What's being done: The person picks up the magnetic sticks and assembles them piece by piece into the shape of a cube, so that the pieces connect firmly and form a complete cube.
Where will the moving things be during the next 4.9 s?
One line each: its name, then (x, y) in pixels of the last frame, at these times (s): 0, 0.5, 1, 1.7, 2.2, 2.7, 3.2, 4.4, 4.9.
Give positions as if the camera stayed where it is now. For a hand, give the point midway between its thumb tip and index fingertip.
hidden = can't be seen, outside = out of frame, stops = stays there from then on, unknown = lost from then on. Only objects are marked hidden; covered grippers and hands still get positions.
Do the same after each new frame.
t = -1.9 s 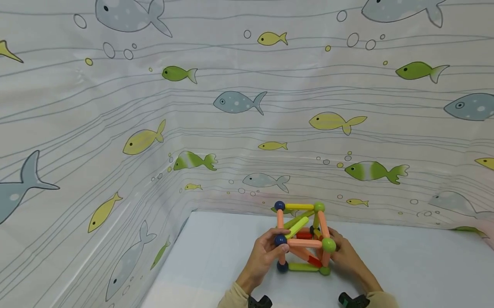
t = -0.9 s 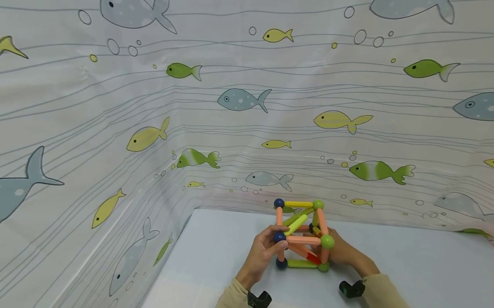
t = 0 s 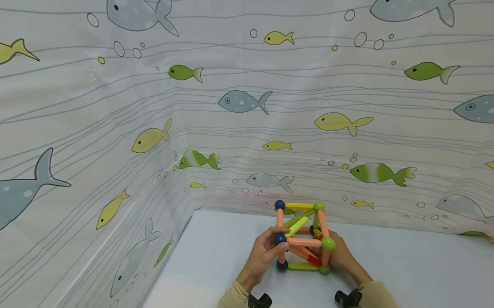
short red magnetic stick: hidden hidden (335, 237) (325, 206) (315, 210) stops
right hand: (308, 243) (312, 239) (338, 235) (327, 202) (316, 205) (315, 207) (314, 206) (311, 211) (309, 211)

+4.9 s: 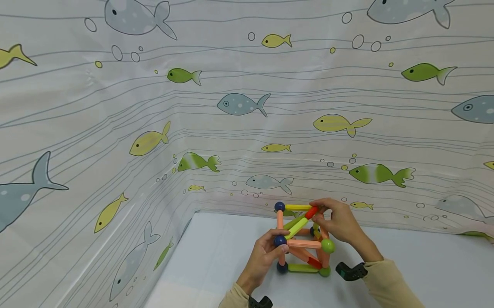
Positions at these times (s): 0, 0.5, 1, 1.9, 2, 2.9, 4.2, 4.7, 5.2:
short red magnetic stick: (311, 212) (311, 213) (323, 197) (313, 212) (313, 213) (312, 212) stops
right hand: (309, 213) (306, 215) (314, 202) (308, 212) (309, 213) stops

